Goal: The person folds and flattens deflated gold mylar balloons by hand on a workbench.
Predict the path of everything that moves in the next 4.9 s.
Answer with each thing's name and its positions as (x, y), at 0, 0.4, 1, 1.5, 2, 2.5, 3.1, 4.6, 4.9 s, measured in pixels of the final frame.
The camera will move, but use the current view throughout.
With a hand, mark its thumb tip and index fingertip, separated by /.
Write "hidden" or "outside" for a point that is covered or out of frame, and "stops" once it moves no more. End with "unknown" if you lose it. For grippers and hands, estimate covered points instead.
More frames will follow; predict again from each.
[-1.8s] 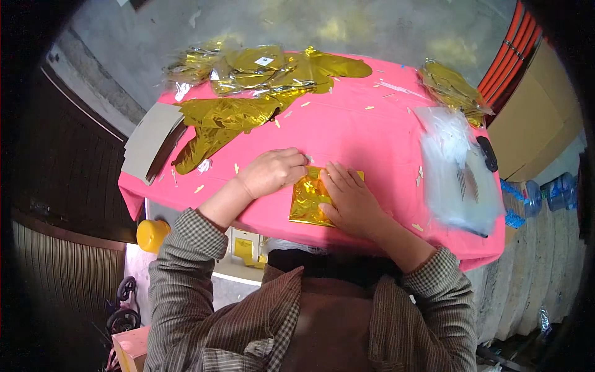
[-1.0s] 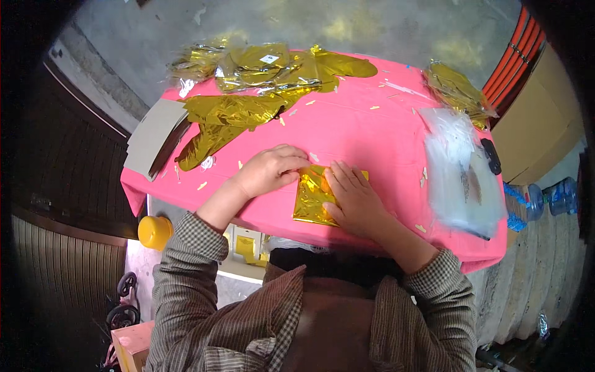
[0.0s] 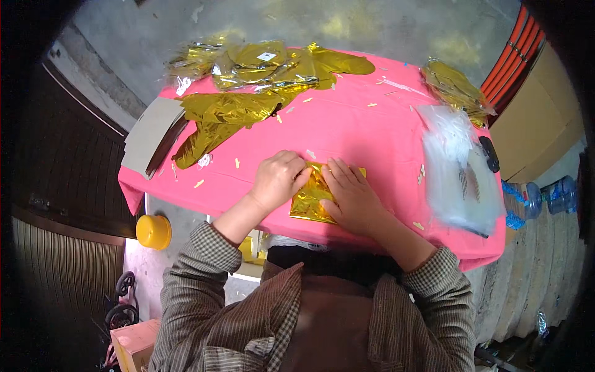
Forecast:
left hand: (306, 172)/(298, 172) (303, 170)/(302, 165) (302, 177)/(306, 172) (293, 184)/(304, 176) (291, 183)/(301, 177) (310, 192)/(320, 163) (309, 206)/(318, 173) (322, 209)/(329, 175) (308, 182)/(318, 162)
right hand: (326, 202)/(327, 167) (326, 202)/(328, 167) (326, 202)/(327, 169) (326, 203)/(327, 168) (322, 207)/(325, 169) (321, 207)/(324, 170) (377, 160)/(371, 149) (335, 191)/(337, 163) (335, 193)/(334, 164)

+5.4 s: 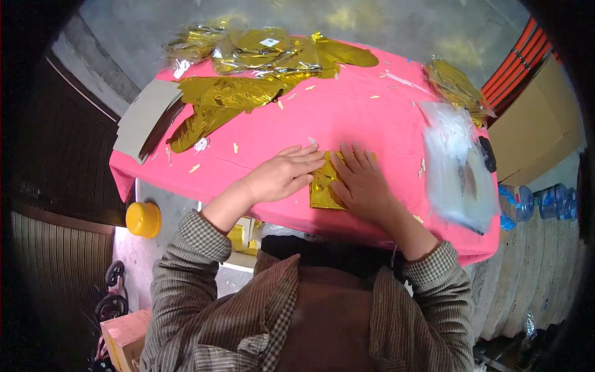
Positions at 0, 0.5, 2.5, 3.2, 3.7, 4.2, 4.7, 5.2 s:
folded gold mylar balloon: (330, 181) (332, 185) (331, 157) (330, 165) stops
grey cardboard backing card: (146, 117) (146, 117) (146, 117) (146, 117) (143, 111) (147, 110) (144, 113) (137, 109)
left hand: (308, 176)/(322, 160) (304, 197)/(319, 170) (301, 123)/(308, 115) (196, 110)/(188, 102) (178, 101)/(162, 99) (168, 128)/(160, 118) (153, 152)/(146, 145) (132, 135)/(132, 138)
right hand: (335, 183)/(335, 154) (334, 187)/(339, 155) (353, 166)/(344, 162) (349, 173)/(343, 170) (356, 171)/(348, 163) (356, 175)/(348, 164) stops

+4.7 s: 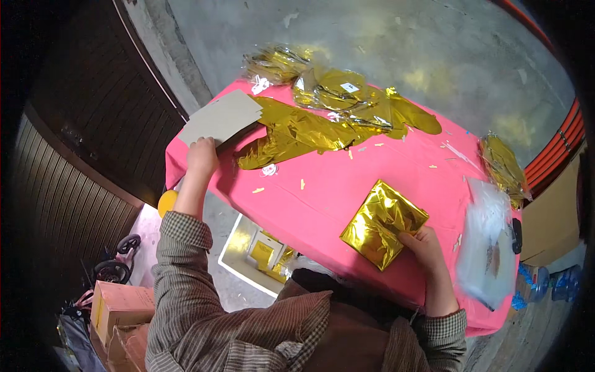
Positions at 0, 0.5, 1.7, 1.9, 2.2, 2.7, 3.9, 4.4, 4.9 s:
folded gold mylar balloon: (384, 224) (384, 223) (414, 199) (413, 198) (380, 223) (370, 231) (387, 219) (417, 196) (381, 204)
grey cardboard backing card: (218, 118) (216, 114) (355, 219) (361, 218) (356, 217) (362, 222) (377, 239) (377, 239) (373, 247)
small white ribbon coil: (270, 169) (270, 169) (270, 169) (270, 169) (270, 169) (270, 169) hidden (381, 225) hidden
left hand: (216, 156)/(210, 147) (201, 134)/(200, 136) (372, 256)/(373, 245) (375, 256)/(371, 241) (339, 199)/(328, 190) (338, 194)/(333, 187) (273, 166)/(269, 166) (374, 225)/(378, 220) (338, 220)/(342, 194)
right hand: (399, 234)/(393, 227) (399, 234)/(393, 227) (428, 215)/(423, 212) (426, 213)/(422, 211) (402, 229)/(396, 223) (388, 239)/(383, 233) (404, 230)/(398, 221) (430, 212)/(423, 203) (400, 211)/(400, 218)

